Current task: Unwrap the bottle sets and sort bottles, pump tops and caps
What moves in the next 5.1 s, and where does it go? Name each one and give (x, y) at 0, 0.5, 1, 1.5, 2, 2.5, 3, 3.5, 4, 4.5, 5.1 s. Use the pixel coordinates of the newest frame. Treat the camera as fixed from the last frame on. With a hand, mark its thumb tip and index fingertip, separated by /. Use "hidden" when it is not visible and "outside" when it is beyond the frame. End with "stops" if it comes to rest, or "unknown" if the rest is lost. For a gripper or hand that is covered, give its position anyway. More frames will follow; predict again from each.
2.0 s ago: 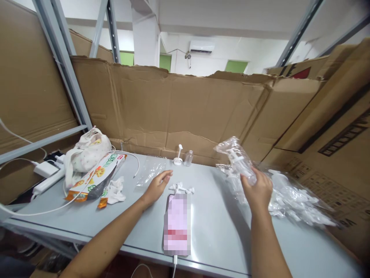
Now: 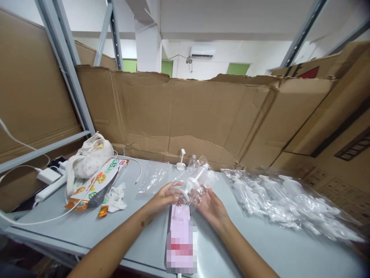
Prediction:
clear plastic bag: (195, 181) (206, 178) (205, 176) (207, 179) (206, 179) (205, 179) (211, 175) (218, 173) (216, 175) (215, 175) (212, 177)
clear syringe-style bottle with white plunger: (191, 185) (196, 185) (195, 184) (196, 185) (198, 185) (195, 187) (182, 179) (159, 172) (157, 181) (157, 182) (155, 184)
left hand: (181, 197)/(183, 185) (181, 199)/(172, 174) (175, 199)/(187, 199) (174, 198)/(181, 195) (175, 187)/(176, 186) (181, 200)/(184, 186) (169, 182)/(170, 176) (148, 178)/(148, 172) (146, 199)/(156, 189) (153, 209)/(165, 199) (179, 206)/(189, 210)
right hand: (210, 188)/(202, 185) (207, 187)/(210, 187) (208, 186)/(209, 187) (211, 185)/(211, 186) (208, 188)/(209, 189) (201, 192)/(198, 185) (220, 181)/(219, 174) (223, 180)/(226, 176) (222, 181)/(224, 177) (220, 181)/(221, 177) (216, 182)/(218, 177)

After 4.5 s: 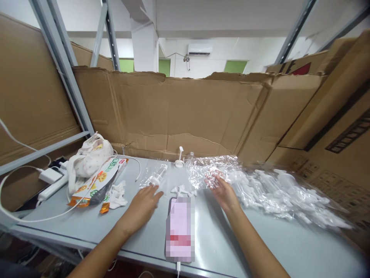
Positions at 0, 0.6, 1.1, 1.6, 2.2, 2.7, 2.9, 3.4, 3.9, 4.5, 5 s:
clear plastic bag: (212, 171) (209, 172) (200, 175) (201, 175) (201, 176) (200, 175) (204, 174) (206, 167) (205, 163) (203, 160) (208, 161)
small white nozzle caps: hidden hidden hidden hidden hidden hidden hidden (214, 181) (208, 177) (203, 170) (208, 169)
left hand: (152, 205)/(164, 194) (178, 201)/(188, 204) (177, 207)/(181, 194) (178, 217)/(183, 197) (172, 206)/(177, 191) (166, 183)/(167, 182) (181, 195)/(186, 192) (178, 183)/(178, 179) (175, 180)/(172, 182) (174, 181)/(172, 180) (174, 181)/(175, 179)
right hand: (217, 176)/(218, 172) (213, 177)/(214, 173) (206, 181)/(205, 174) (206, 181)/(204, 175) (206, 181)/(204, 177) (204, 182)/(203, 174) (203, 182)/(203, 173) (204, 178)/(206, 168) (201, 176)/(202, 164) (200, 171)/(204, 157) (207, 167)/(211, 157)

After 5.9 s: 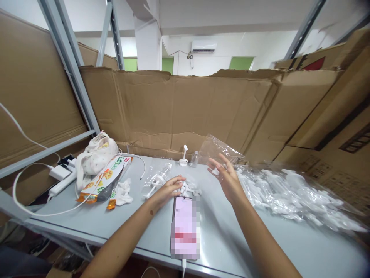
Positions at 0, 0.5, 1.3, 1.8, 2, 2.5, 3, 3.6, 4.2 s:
clear plastic bag: (215, 158) (212, 156) (207, 155) (204, 155) (205, 154) (211, 153) (220, 151) (179, 193) (182, 203)
small white nozzle caps: (215, 171) (211, 169) (205, 170) hidden hidden hidden hidden hidden hidden
left hand: (182, 183)/(186, 180) (184, 183)/(187, 179) (182, 181)/(185, 178) (183, 181)/(182, 180) (183, 180)/(181, 181) (185, 183)/(187, 179) (181, 178)/(183, 177) (173, 174)/(172, 179) (180, 181)/(178, 185)
right hand: (218, 163)/(220, 154) (218, 161)/(213, 154) (211, 159)/(207, 151) (204, 164)/(205, 153) (204, 170)/(204, 158) (207, 173)/(202, 166) (219, 169)/(213, 162) (195, 189)/(190, 186) (206, 175)/(205, 178)

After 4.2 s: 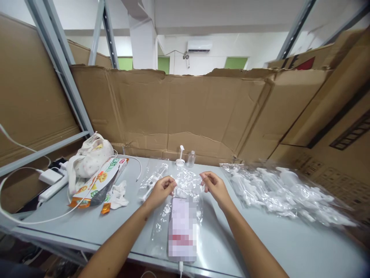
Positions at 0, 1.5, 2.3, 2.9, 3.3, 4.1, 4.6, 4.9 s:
clear plastic bag: (178, 205) (174, 204) (179, 208) (176, 214) (178, 216) (185, 210) (188, 189) (182, 185)
left hand: (177, 183)/(175, 187) (172, 178)/(170, 182) (173, 180)/(172, 183) (170, 177)/(169, 181) (169, 177)/(170, 177) (175, 184)/(175, 184) (175, 185)/(174, 184) (171, 180)/(171, 180)
right hand: (202, 175)/(201, 178) (197, 179)/(198, 186) (202, 177)/(200, 177) (194, 181)/(194, 185) (194, 181)/(192, 180) (200, 178)/(199, 172) (199, 178)/(198, 175) (194, 183)/(193, 181)

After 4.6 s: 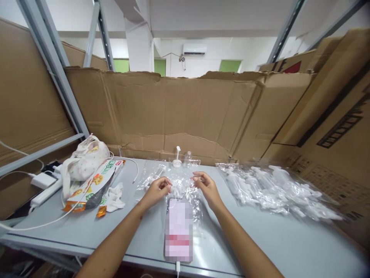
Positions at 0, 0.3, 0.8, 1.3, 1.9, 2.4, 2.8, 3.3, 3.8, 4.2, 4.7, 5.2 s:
clear plastic bag: (184, 189) (178, 186) (183, 173) (186, 170) (188, 163) (187, 157) (185, 156) (187, 154) (182, 155) (181, 157) (163, 153) (143, 161)
left hand: (171, 185)/(170, 185) (167, 180)/(167, 181) (172, 186)/(172, 181) (170, 184)/(171, 182) (173, 188)/(173, 184) (175, 190)/(175, 177) (172, 183)/(174, 177) (173, 186)/(171, 175) (170, 179)/(170, 180) (168, 180)/(170, 172) (153, 169)/(154, 163) (130, 176)/(127, 166)
right hand: (194, 179)/(194, 175) (190, 183)/(189, 182) (194, 179)/(193, 178) (194, 179)/(192, 177) (195, 177)/(193, 174) (201, 180)/(187, 176) (186, 185)/(183, 181) (190, 183)/(187, 181) (190, 181)/(185, 183) (192, 181)/(187, 177) (179, 187)/(176, 178) (146, 193)/(144, 193)

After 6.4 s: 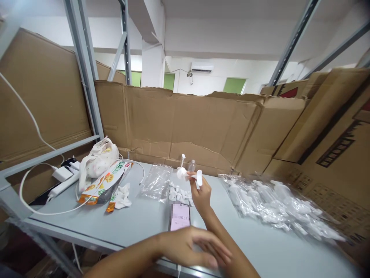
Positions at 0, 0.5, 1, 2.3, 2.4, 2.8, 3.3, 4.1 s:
clear syringe-style bottle with white plunger: (188, 175) (200, 176) (192, 187) (200, 192) (200, 192) (198, 189) stops
left hand: (218, 260)/(230, 251) (196, 191)/(201, 192) (192, 202)/(189, 185) (188, 200)/(181, 210) (185, 195)/(179, 209) (185, 195)/(183, 195) (182, 191)/(182, 190) (181, 189)/(180, 197)
right hand: (192, 178)/(188, 175) (205, 176)/(202, 174) (206, 177)/(204, 175) (210, 181)/(204, 185) (211, 181)/(205, 184) (213, 182)/(206, 181) stops

